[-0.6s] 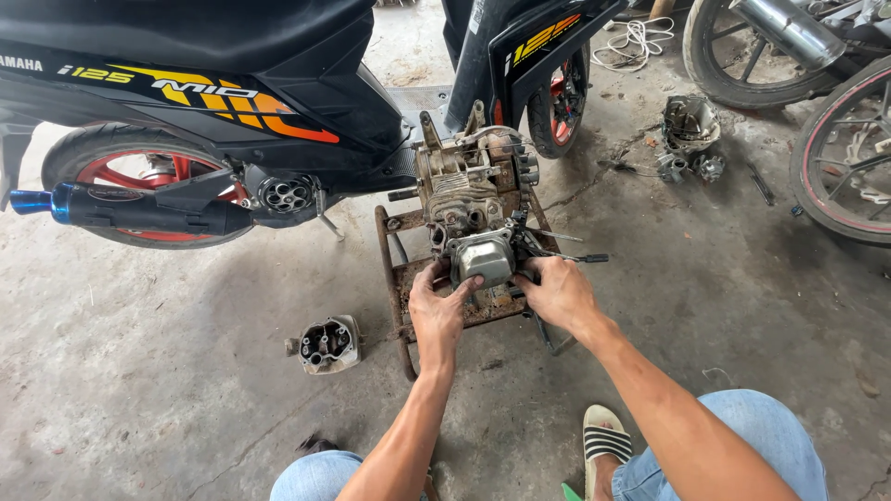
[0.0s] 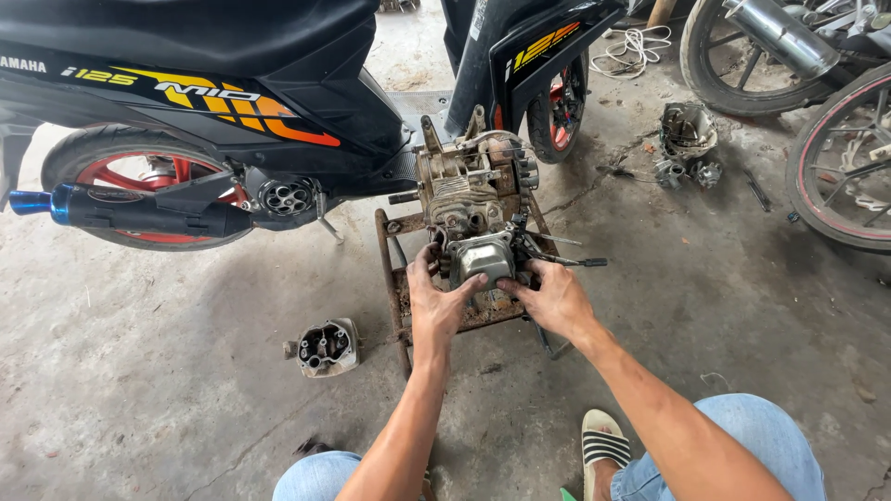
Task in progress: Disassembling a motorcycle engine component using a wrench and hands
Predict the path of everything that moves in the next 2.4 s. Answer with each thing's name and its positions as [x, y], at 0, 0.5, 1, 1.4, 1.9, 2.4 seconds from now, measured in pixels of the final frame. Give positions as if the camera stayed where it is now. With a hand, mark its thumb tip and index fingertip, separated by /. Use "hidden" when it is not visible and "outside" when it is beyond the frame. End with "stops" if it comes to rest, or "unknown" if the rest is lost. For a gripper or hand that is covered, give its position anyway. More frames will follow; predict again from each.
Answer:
small metal bolts: hidden hidden [549, 289] [527, 287] [509, 277] [489, 281]
left hand: [490, 276]/[432, 241] [497, 274]/[433, 240] [491, 276]/[429, 241] [486, 281]/[427, 245] [480, 267]/[419, 236] [502, 297]/[497, 278]
right hand: [496, 282]/[518, 287] [494, 279]/[515, 287] [544, 279]/[538, 264] [534, 267]/[524, 258] [512, 269]/[503, 263] [501, 274]/[493, 270]

